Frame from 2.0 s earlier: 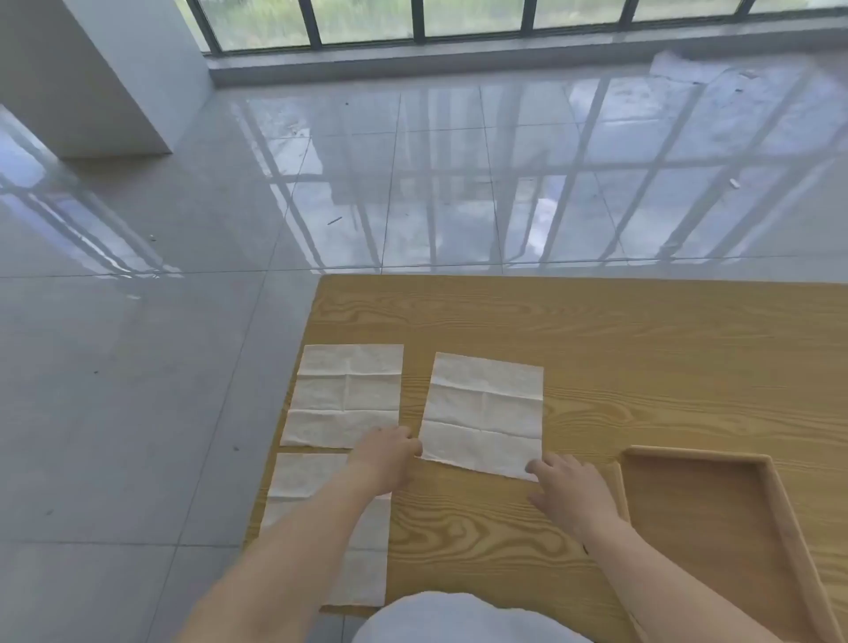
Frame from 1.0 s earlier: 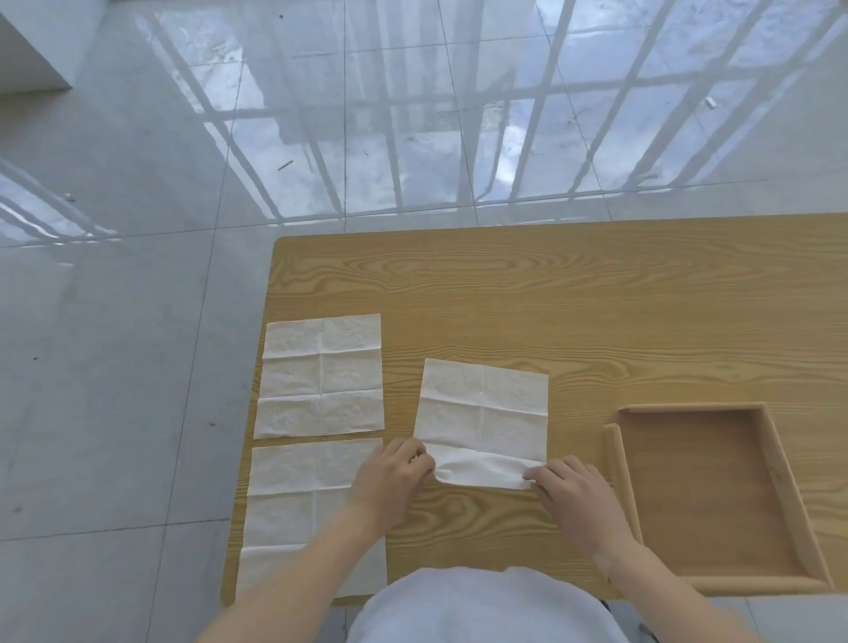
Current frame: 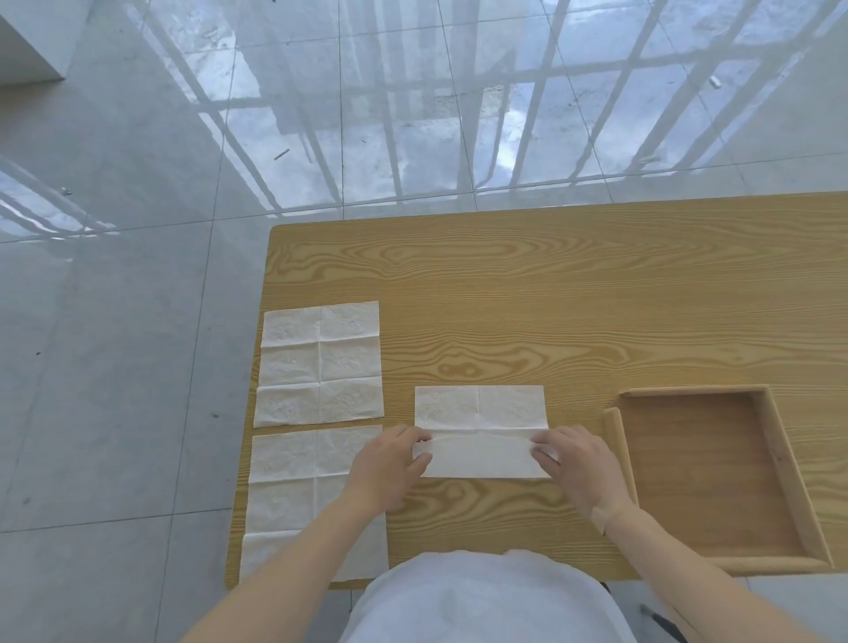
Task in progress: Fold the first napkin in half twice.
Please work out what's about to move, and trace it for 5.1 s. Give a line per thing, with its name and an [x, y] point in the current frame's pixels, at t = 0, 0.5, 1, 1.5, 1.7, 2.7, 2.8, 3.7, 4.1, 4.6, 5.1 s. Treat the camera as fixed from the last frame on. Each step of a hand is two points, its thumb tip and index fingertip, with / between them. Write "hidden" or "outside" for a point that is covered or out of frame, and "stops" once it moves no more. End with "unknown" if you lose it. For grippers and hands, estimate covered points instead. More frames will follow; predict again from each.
left hand: [428, 449]/[430, 435] [419, 434]/[416, 416] [431, 428]/[432, 419] [427, 426]/[427, 426] [427, 430]/[427, 429] [437, 421]/[432, 397] [463, 438]/[457, 403] [446, 450]/[433, 408] [432, 432]/[435, 398] [432, 431]/[433, 422] [406, 449]/[417, 445]
right hand: [538, 447]/[535, 444] [541, 445]/[540, 423] [534, 436]/[533, 427] [536, 437]/[538, 437] [538, 441]/[542, 442] [522, 437]/[530, 405] [501, 449]/[511, 409] [513, 463]/[530, 418] [518, 451]/[521, 420] [524, 443]/[514, 431] [535, 475]/[524, 453]

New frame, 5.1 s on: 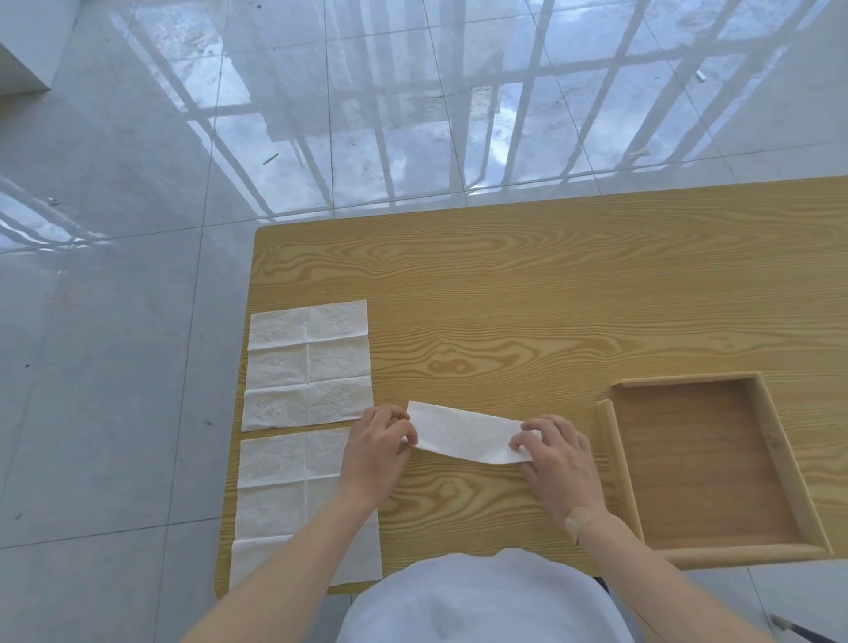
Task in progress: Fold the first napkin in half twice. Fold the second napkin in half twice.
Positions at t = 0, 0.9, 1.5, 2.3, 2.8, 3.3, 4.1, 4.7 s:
white paper napkin: [469, 435] [474, 438] [464, 432] [501, 434] [491, 436] [487, 405] stops
left hand: [398, 451]/[409, 446] [413, 432]/[414, 416] [416, 424]/[409, 421] [508, 441]/[504, 437] [459, 499]/[465, 449] [455, 464]/[467, 421] [428, 623]/[418, 583] outside/[302, 627]
right hand: [530, 472]/[518, 450] [503, 514]/[555, 437] [503, 515]/[551, 437] [505, 511]/[553, 436] [504, 535]/[511, 462] [511, 464]/[510, 417] [504, 574]/[498, 553] outside/[409, 599]

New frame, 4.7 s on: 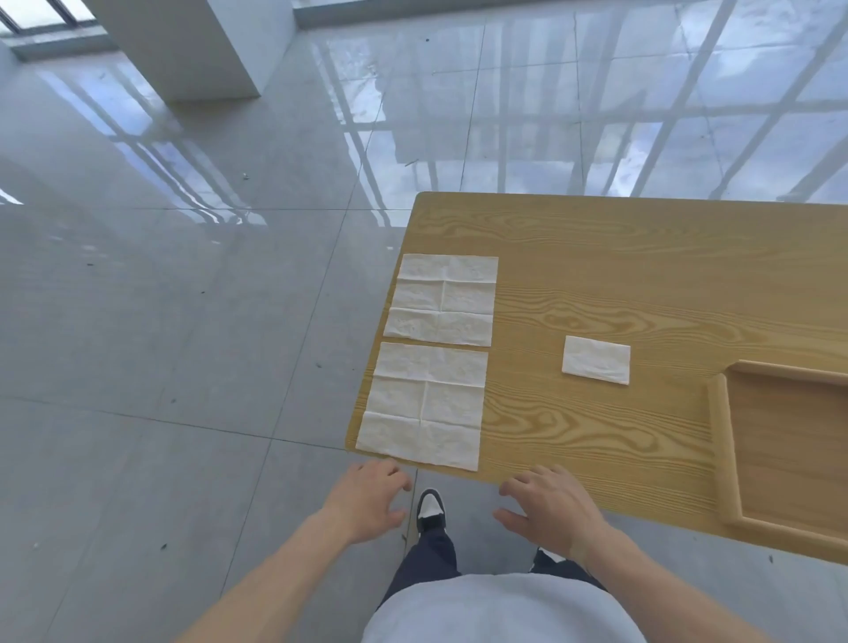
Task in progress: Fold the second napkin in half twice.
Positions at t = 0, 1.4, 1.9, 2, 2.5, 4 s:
white paper napkin: [424, 402] [421, 422] [419, 416] [421, 415] [430, 413] [424, 406]
left hand: [407, 505]/[408, 481] [356, 458]/[355, 463] [356, 428]/[360, 433] [360, 423]/[364, 423] [368, 401]/[374, 403] [372, 399]/[371, 398]
right hand: [495, 505]/[500, 485] [459, 492]/[452, 487] [465, 460]/[459, 456] [467, 446]/[462, 444] [476, 411]/[470, 407] [465, 408]/[466, 408]

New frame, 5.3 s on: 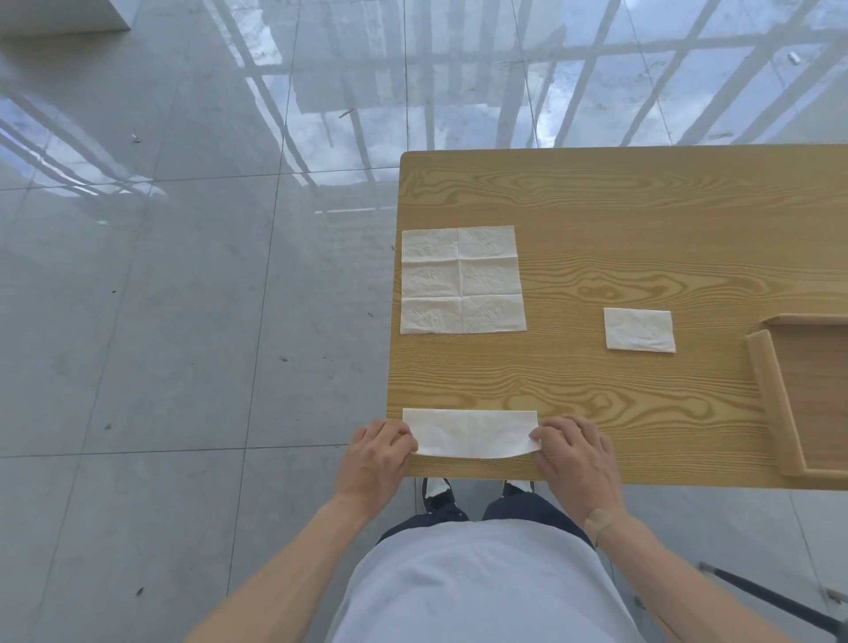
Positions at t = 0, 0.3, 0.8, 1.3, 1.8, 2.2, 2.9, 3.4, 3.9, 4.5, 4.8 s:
white paper napkin: [470, 434] [470, 432] [471, 431] [473, 433] [474, 433] [475, 432] [487, 429] [513, 431] [513, 430] [495, 431] [495, 437]
left hand: [404, 457]/[409, 453] [402, 458]/[414, 446] [473, 461]/[458, 411] [425, 455]/[414, 408] [416, 433]/[416, 402] [419, 423]/[417, 406] [451, 420]/[447, 412] [510, 428]/[505, 418] [503, 418]/[498, 410] [473, 414]/[469, 399] [472, 421]/[475, 409]
right hand: [540, 457]/[538, 446] [548, 471]/[531, 438] [472, 465]/[484, 416] [513, 469]/[536, 419] [545, 464]/[592, 409] [542, 469]/[589, 407] [539, 470]/[587, 407] [540, 470]/[587, 407] [542, 467]/[592, 403] [509, 437]/[516, 405] [509, 440]/[519, 417]

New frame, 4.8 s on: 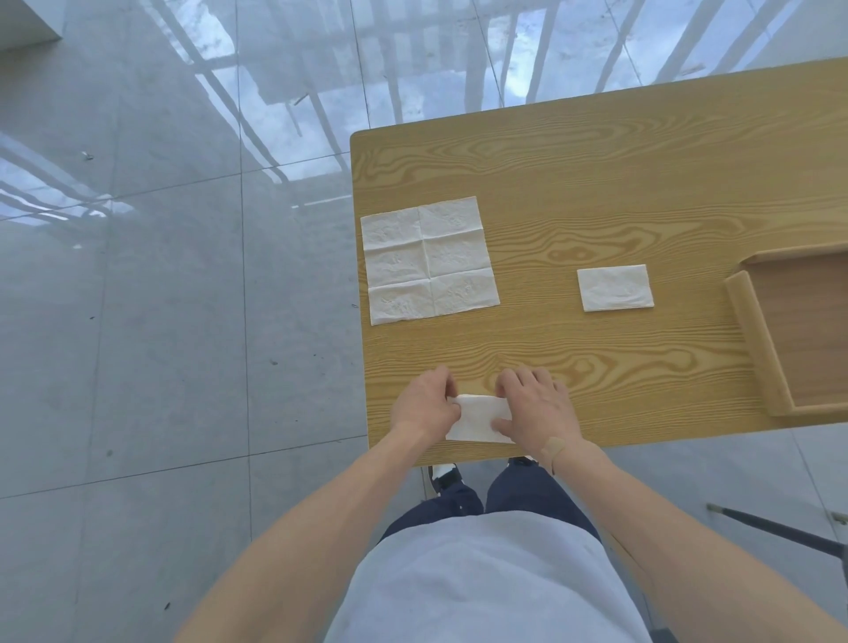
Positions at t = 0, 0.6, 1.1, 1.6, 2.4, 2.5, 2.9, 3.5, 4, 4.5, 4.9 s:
white paper napkin: [478, 418] [476, 407] [474, 414] [484, 409] [598, 333] [614, 323] [624, 295] [615, 287] stops
left hand: [453, 405]/[454, 393] [450, 410]/[450, 405] [447, 418]/[445, 414] [453, 410]/[450, 405] [564, 332]/[564, 331] [578, 322]/[579, 321] [592, 298]/[593, 294] [587, 286]/[584, 285] [591, 287]/[586, 287] [591, 284]/[588, 286] [589, 282]/[582, 289]
right hand: [493, 419]/[500, 394] [498, 415]/[498, 408] [501, 422]/[498, 414] [511, 411]/[514, 410] [633, 329]/[634, 330] [645, 320]/[645, 320] [652, 291]/[657, 291] [645, 284]/[651, 284] [646, 279]/[650, 283] stops

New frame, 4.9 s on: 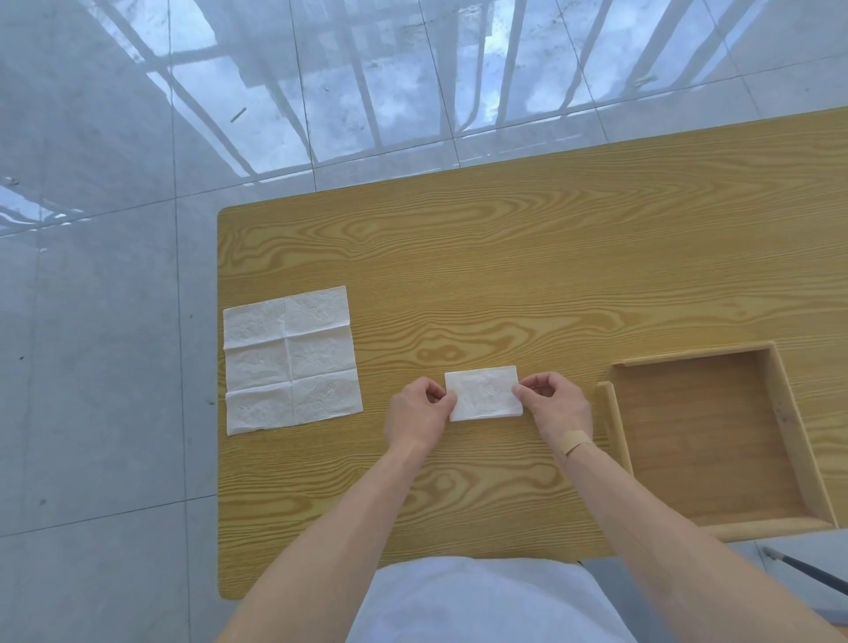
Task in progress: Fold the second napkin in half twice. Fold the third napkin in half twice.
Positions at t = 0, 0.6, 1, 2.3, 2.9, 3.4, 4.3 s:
white paper napkin: [290, 359] [290, 359] [290, 359] [295, 379] [292, 429] [280, 428] [298, 441]
left hand: [452, 391]/[446, 397] [431, 434]/[427, 438] [370, 477]/[366, 469] [235, 438]/[235, 436] [227, 485]/[227, 485] [222, 492]/[218, 494] [233, 461]/[234, 463]
right hand: [514, 385]/[521, 388] [515, 411]/[522, 395] [463, 447]/[460, 432] [346, 443]/[335, 425] [343, 508]/[339, 469] [339, 497]/[327, 467] [349, 448]/[350, 445]

